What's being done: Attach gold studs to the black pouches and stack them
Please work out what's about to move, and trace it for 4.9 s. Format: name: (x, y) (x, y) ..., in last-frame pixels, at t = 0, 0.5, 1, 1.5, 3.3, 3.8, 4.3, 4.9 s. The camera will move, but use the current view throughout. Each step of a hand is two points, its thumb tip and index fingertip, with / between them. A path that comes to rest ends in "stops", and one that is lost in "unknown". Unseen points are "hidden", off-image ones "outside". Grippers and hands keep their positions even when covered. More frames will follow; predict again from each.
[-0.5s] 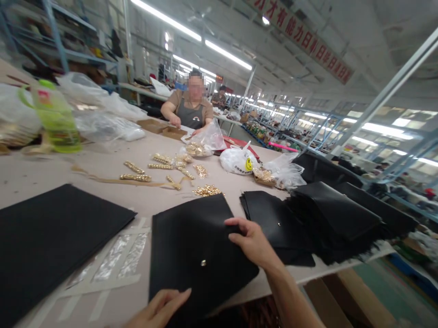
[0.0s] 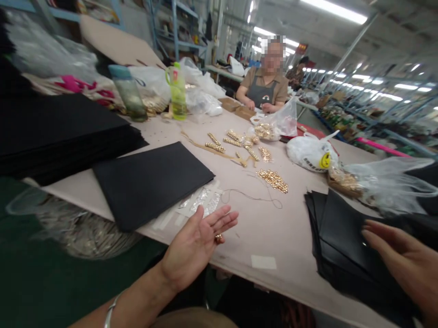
black pouch: (154, 182) (154, 182) (154, 182) (162, 206) hidden hidden (230, 217) (229, 215)
left hand: (203, 204)/(233, 208) (194, 209)/(221, 209) (118, 200)/(136, 195) (94, 220)/(105, 219) unknown
right hand: (349, 235)/(347, 227) (212, 240)/(203, 240) (176, 191)/(175, 191) (166, 206)/(164, 211) (283, 194)/(278, 189) (278, 187)/(275, 190) (271, 189)/(270, 191) (233, 228)/(229, 231)

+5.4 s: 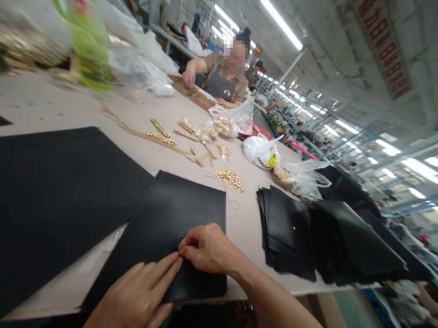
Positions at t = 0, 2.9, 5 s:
black pouch: (177, 235) (301, 231) (301, 231)
left hand: (159, 292)/(183, 263) (162, 235)/(188, 227) outside
right hand: (185, 251)/(179, 252) (271, 256)/(275, 243) outside

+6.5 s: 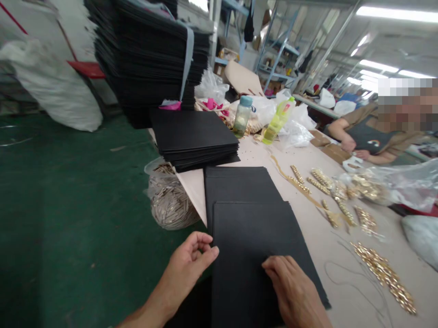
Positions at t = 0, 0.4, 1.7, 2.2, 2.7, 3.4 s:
black pouch: (257, 260) (257, 273) (330, 304) (314, 302) (303, 301) (312, 293)
left hand: (217, 245)/(211, 242) (242, 297)/(237, 280) (286, 311)/(340, 299) unknown
right hand: (273, 269)/(264, 272) (262, 263)/(258, 261) unknown

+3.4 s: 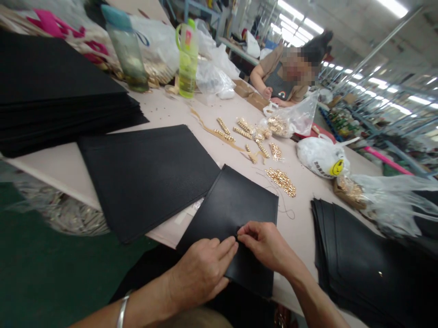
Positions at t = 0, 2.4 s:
black pouch: (236, 220) (354, 247)
left hand: (222, 274)/(238, 246) (233, 223)/(248, 230)
right hand: (243, 236)/(238, 240) (379, 248)/(380, 248)

